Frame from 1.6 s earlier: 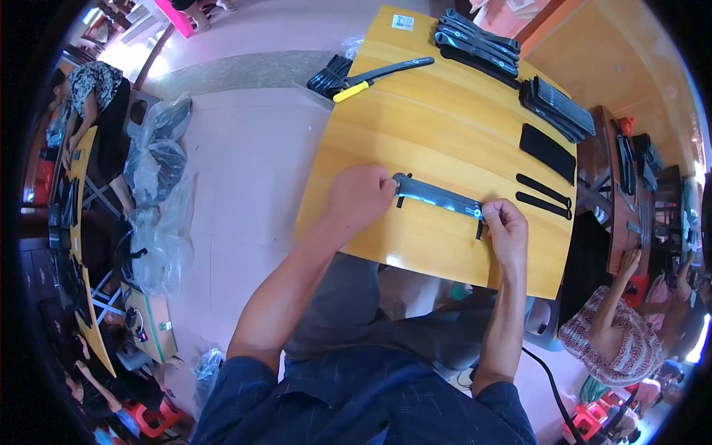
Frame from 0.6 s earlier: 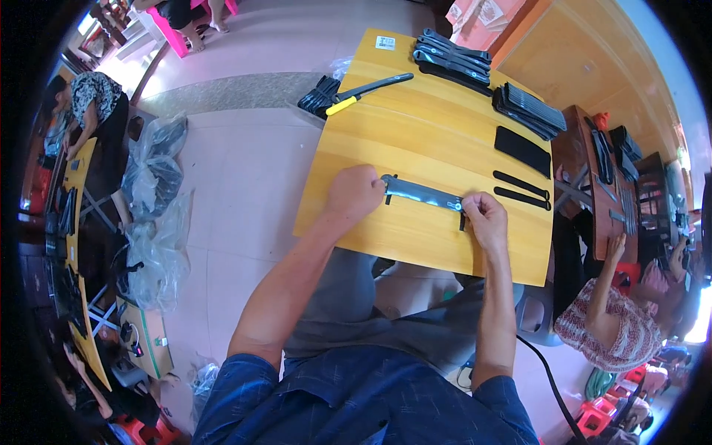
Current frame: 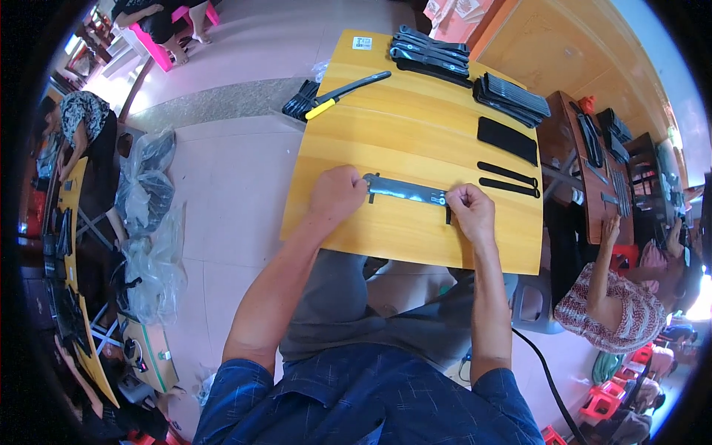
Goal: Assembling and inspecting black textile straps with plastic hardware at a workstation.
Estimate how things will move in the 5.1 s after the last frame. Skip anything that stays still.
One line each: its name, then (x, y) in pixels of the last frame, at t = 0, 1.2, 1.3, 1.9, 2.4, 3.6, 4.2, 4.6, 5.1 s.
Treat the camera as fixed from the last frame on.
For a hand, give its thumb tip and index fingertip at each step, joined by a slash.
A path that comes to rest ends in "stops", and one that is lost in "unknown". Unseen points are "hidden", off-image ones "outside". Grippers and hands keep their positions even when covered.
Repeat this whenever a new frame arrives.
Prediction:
left hand: (363, 182)/(354, 187) (364, 182)/(354, 185) (364, 182)/(353, 184) (384, 220)/(386, 186) (412, 242)/(414, 195) (368, 225)/(360, 180) stops
right hand: (449, 194)/(451, 199) (448, 191)/(452, 197) (448, 190)/(452, 196) (431, 215)/(447, 189) (419, 225)/(432, 195) (423, 229)/(445, 194) (559, 375)/(556, 348) unknown

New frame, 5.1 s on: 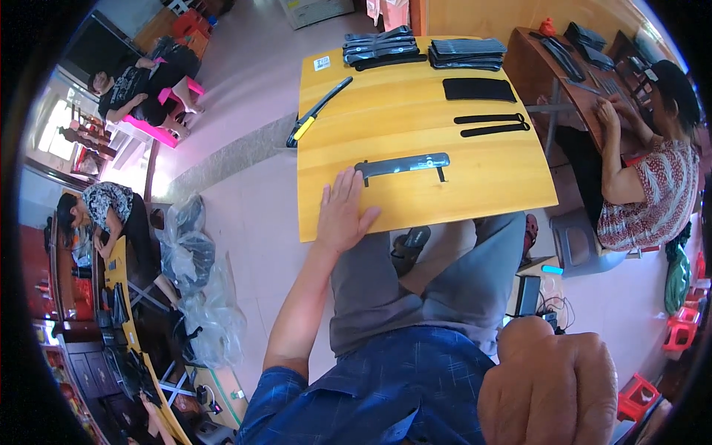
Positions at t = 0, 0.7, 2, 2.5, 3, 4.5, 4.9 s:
black hook-and-loop strap: (495, 129) (495, 129) (504, 212) (468, 216) (436, 208) (408, 182) (410, 181)
left hand: (376, 210)/(357, 174) (375, 211)/(356, 174) (371, 222)/(363, 198) (419, 242)/(424, 237) (378, 215)/(381, 225) (358, 183)/(355, 189) (361, 184)/(358, 189)

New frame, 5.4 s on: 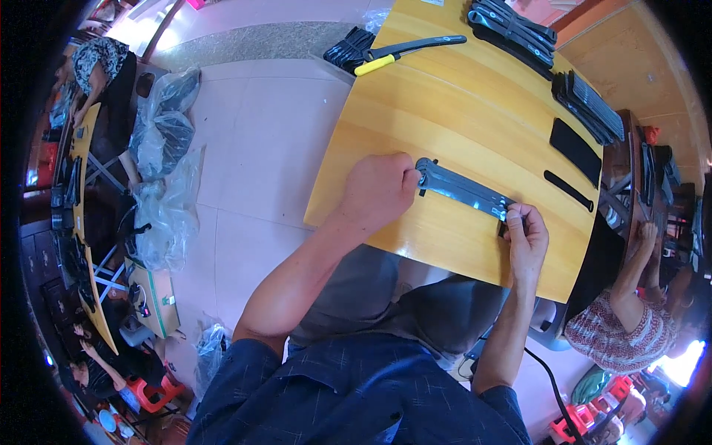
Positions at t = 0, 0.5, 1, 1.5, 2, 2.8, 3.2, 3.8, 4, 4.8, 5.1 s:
left hand: (415, 174)/(404, 176) (415, 172)/(404, 175) (415, 173)/(404, 175) (415, 174)/(403, 176) (417, 173)/(405, 175) (412, 173)/(403, 175) (410, 173)/(400, 175) (410, 173)/(399, 175) (411, 173)/(400, 176) (411, 168)/(398, 170) (430, 198)/(424, 167)

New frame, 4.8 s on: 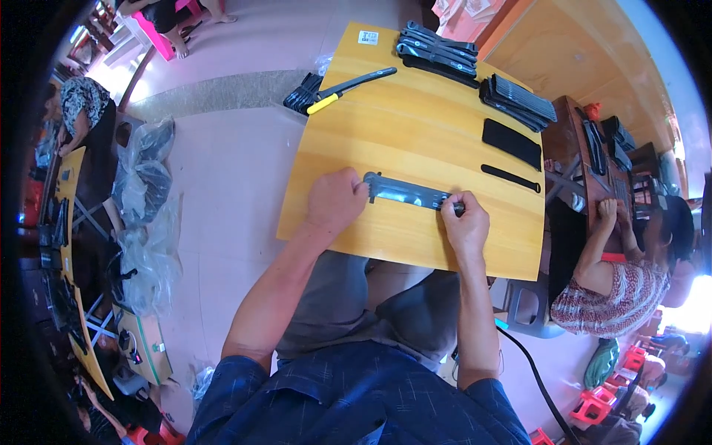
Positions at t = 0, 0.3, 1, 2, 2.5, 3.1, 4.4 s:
black hook-and-loop strap: (512, 177) (512, 177) (512, 177) (512, 177) (512, 177) (512, 177) (494, 258)
left hand: (363, 185)/(353, 189) (379, 204)/(371, 179) (382, 228)/(372, 181) (374, 224)/(367, 180) (431, 249)/(432, 199) (364, 225)/(354, 178) (312, 327)/(336, 315)
right hand: (449, 202)/(452, 203) (448, 199)/(452, 200) (447, 199)/(452, 199) (420, 238)/(451, 204) unknown

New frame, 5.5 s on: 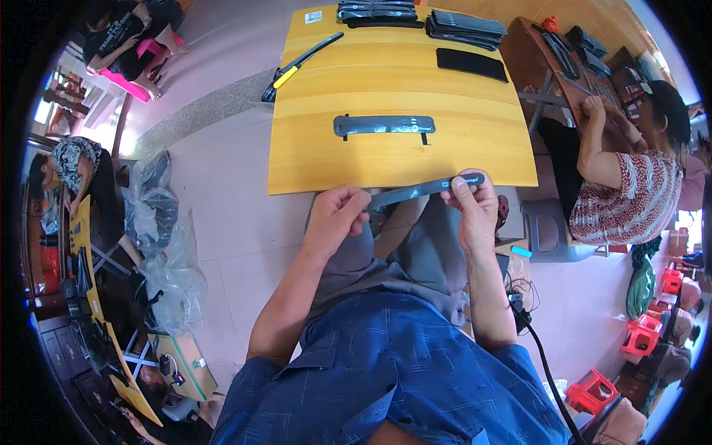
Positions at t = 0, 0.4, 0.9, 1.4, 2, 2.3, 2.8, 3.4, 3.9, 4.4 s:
black hook-and-loop strap: (423, 189) (397, 157) (384, 130) stops
left hand: (366, 197)/(368, 206) (343, 162)/(345, 163) (338, 139)/(332, 138) (342, 142)/(338, 137) (341, 143)/(335, 137) (340, 152)/(332, 139) (344, 148)/(337, 133) stops
right hand: (457, 178)/(459, 175) (438, 153)/(443, 144) (429, 132)/(429, 128) stops

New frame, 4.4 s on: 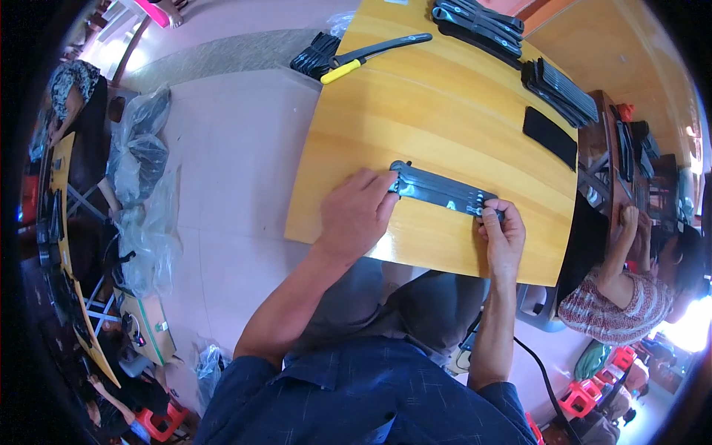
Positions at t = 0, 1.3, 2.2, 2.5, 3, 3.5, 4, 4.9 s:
left hand: (393, 198)/(393, 177) (397, 183)/(389, 176) (381, 175)/(384, 168) (382, 177)/(385, 170) (425, 227)/(438, 198) (423, 228)/(427, 193) (438, 244)/(440, 187) (395, 209)/(382, 156)
right hand: (487, 208)/(486, 203) (483, 204)/(486, 203) (491, 213)/(502, 208) (490, 214)/(503, 206) (427, 232)/(459, 196) (425, 232)/(459, 196) (435, 237)/(476, 205) (401, 188)/(445, 148)

